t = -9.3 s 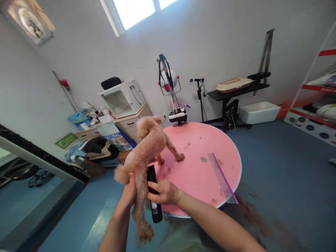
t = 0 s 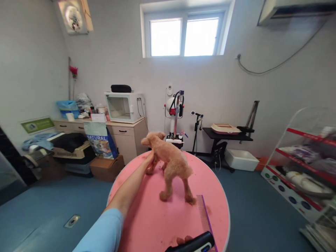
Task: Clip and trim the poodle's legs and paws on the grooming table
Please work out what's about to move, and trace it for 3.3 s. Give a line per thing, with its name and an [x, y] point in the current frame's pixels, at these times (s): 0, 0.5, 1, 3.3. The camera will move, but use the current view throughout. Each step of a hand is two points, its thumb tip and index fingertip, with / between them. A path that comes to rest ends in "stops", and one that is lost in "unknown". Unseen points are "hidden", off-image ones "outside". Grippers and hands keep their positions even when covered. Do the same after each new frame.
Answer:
black electric clipper: [193, 244] [187, 226] hidden [150, 187]
apricot poodle: hidden hidden [147, 172] [137, 171]
right hand: [177, 195]/[179, 189] [178, 222]/[181, 214] unknown

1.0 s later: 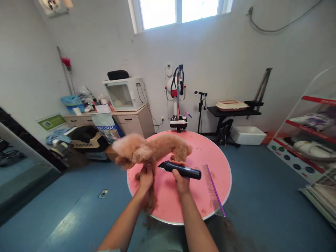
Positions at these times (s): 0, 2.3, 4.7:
black electric clipper: hidden [160, 160] [149, 165]
apricot poodle: [156, 148] [148, 148] [141, 151]
left hand: [149, 163]/[153, 169] [137, 166]/[142, 177] [126, 181]/[133, 192]

